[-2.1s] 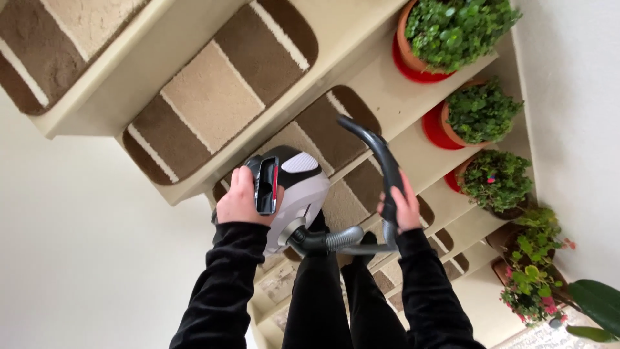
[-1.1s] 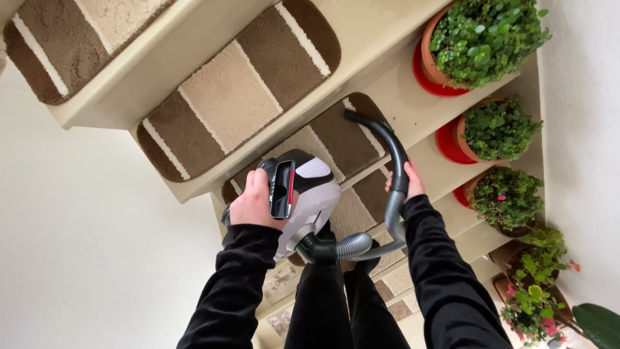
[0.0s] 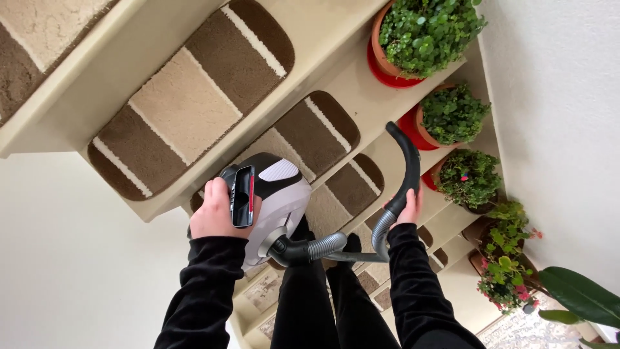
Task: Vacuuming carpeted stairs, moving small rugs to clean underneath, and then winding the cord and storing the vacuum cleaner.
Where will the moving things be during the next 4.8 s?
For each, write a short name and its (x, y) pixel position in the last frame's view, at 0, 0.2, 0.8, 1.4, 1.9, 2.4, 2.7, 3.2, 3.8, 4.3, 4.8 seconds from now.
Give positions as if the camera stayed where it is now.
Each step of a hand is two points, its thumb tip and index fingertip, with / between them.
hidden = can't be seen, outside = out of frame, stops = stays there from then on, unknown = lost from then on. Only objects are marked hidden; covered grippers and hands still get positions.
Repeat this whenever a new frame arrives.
grey vacuum hose with black curved handle: (409, 189) (408, 186) (409, 158) (394, 159) (407, 146) (398, 143) (418, 145) (404, 122) (400, 154) (365, 119) (394, 172)
right hand: (411, 185)/(417, 180) (409, 186)/(417, 179) (412, 153)/(420, 151) (403, 151)/(389, 156) (398, 149)/(415, 132) (390, 148)/(405, 129) (411, 146)/(427, 128) (397, 127)/(409, 108) (392, 160)/(405, 140) (358, 126)/(369, 106) (386, 181)/(399, 162)

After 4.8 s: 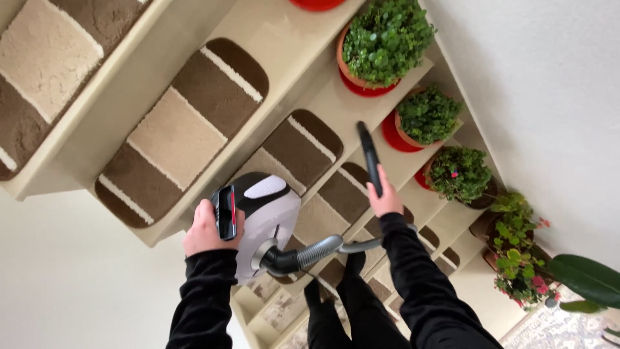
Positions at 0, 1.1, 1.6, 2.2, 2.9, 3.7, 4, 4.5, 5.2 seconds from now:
white and black canister vacuum cleaner: (263, 221) (249, 231) (280, 236) (340, 271) outside outside outside outside outside
grey vacuum hose with black curved handle: (374, 173) (466, 328) outside outside outside outside outside outside outside
small black upholstery nozzle: (227, 212) (168, 242) (253, 229) (316, 257) outside outside outside outside outside
left hand: (238, 213)/(216, 216) (196, 238)/(212, 246) (271, 232)/(291, 247) (337, 264)/(347, 283) outside outside outside outside outside
right hand: (368, 182)/(378, 163) (444, 333)/(454, 331) outside outside outside outside outside outside outside

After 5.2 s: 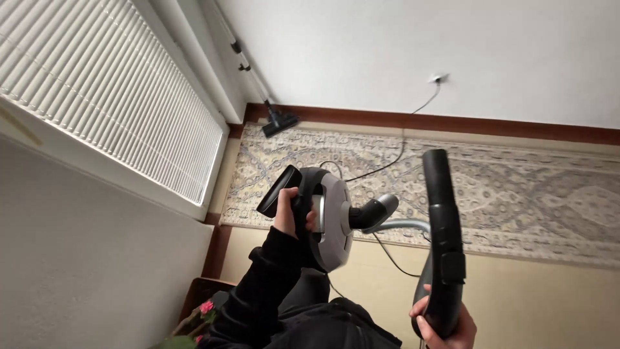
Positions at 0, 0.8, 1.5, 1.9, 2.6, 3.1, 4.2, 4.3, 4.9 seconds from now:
white and black canister vacuum cleaner: (324, 218) (324, 135) (311, 140) (281, 150) (272, 156) stops
grey vacuum hose with black curved handle: (447, 281) (401, 183) (360, 161) (346, 156) (330, 144) (323, 146) (348, 147) (352, 144) (372, 167)
small black upholstery nozzle: (279, 191) (313, 101) (287, 120) (246, 140) (237, 172) (302, 140) (290, 124) (287, 140) (275, 173)
left hand: (295, 189)/(305, 208) (319, 111)/(327, 119) (291, 128)/(299, 132) (249, 140)/(249, 146) (241, 172)/(238, 177) (308, 153)/(294, 141) (299, 135)/(298, 140) (296, 151)/(297, 156) (285, 180)/(290, 184)
right hand: (417, 318)/(424, 293) (385, 179)/(394, 170) (348, 157)/(353, 153) (333, 151)/(339, 149) (317, 139)/(323, 137) (312, 142)/(318, 139) (337, 143)/(340, 140) (343, 139)/(349, 138) (344, 169)/(343, 169)

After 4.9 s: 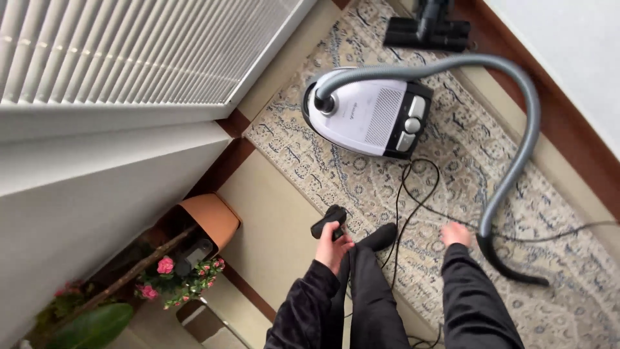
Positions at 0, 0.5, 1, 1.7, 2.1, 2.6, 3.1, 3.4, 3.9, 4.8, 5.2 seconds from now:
small black upholstery nozzle: (328, 222) (314, 194) (316, 197) (363, 104) (368, 103) (360, 109) (359, 107) (359, 107) hidden hidden hidden
left hand: (340, 222)/(345, 227) (326, 202)/(318, 198) (321, 200)/(317, 200) (368, 109)/(356, 100) (373, 111)/(364, 100) (368, 119)/(360, 117) (368, 124)/(356, 112) (331, 157)/(329, 154) (337, 134)/(336, 116) (353, 168)/(344, 143) (409, 246)/(406, 217)
right hand: (452, 215)/(451, 214) (337, 133)/(333, 129) (354, 142)/(351, 134) (370, 142)/(360, 137) (367, 144)/(356, 142) (364, 144)/(354, 145) (359, 143)/(345, 136) (361, 136)/(359, 109) (349, 136)/(341, 118) (400, 231)/(411, 221) (503, 303)/(514, 303)

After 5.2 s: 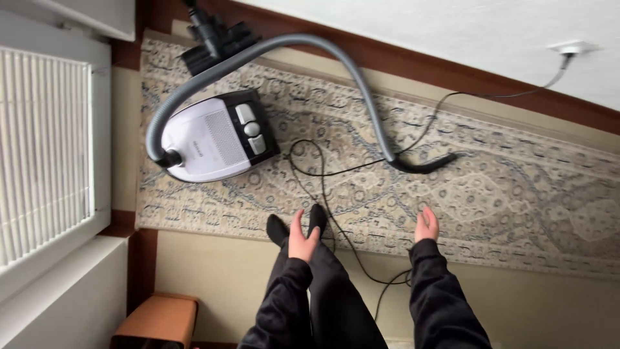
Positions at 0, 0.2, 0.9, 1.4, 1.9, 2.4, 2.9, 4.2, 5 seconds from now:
black power cord with plug: (323, 175) (323, 175) (357, 157) (342, 178) (332, 206) (318, 220) (318, 214) (327, 202) (346, 204)
left hand: (317, 228)/(302, 208) (322, 220)/(307, 198) (416, 210)/(401, 198) (432, 218)/(405, 197) (412, 219)/(422, 217) (406, 226)/(414, 221) (413, 219)/(421, 212) (410, 179)/(413, 173) (414, 170)/(421, 180)
right hand: (419, 213)/(426, 206) (457, 178)/(454, 175) (555, 64)/(546, 71) (410, 211)/(411, 217) (320, 140)/(303, 133) (287, 133)/(263, 133) (286, 129)/(261, 131) (297, 130)/(267, 133) (298, 128)/(266, 134)

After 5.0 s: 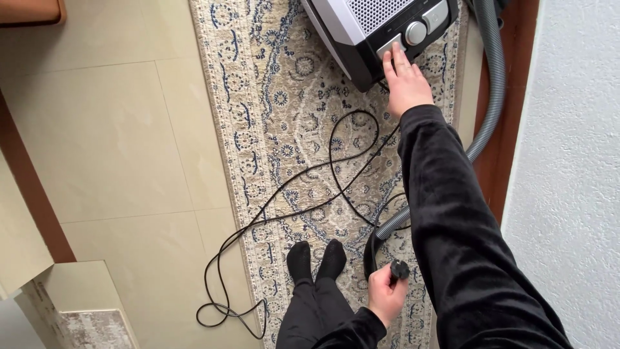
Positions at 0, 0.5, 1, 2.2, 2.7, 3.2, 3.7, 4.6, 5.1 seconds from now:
black power cord with plug: (325, 199) (349, 183) (346, 164) (357, 138) (375, 131) (385, 165) (459, 100) (436, 124) (402, 126)
left hand: (405, 269)/(396, 284) (346, 171)/(343, 169) (352, 65)/(379, 28) (357, 50)/(379, 22) (364, 49)/(384, 22) (366, 48)/(387, 24) (366, 43)/(387, 22) (375, 45)/(394, 30) (377, 49)/(393, 30)
right hand: (405, 96)/(386, 50) (406, 97)/(383, 50) (365, 92)/(366, 95) (371, 68)/(367, 66) (324, 121)/(337, 119) (401, 160)/(402, 154) (448, 145)/(461, 117) (403, 123)/(394, 128) (388, 152)/(398, 145)

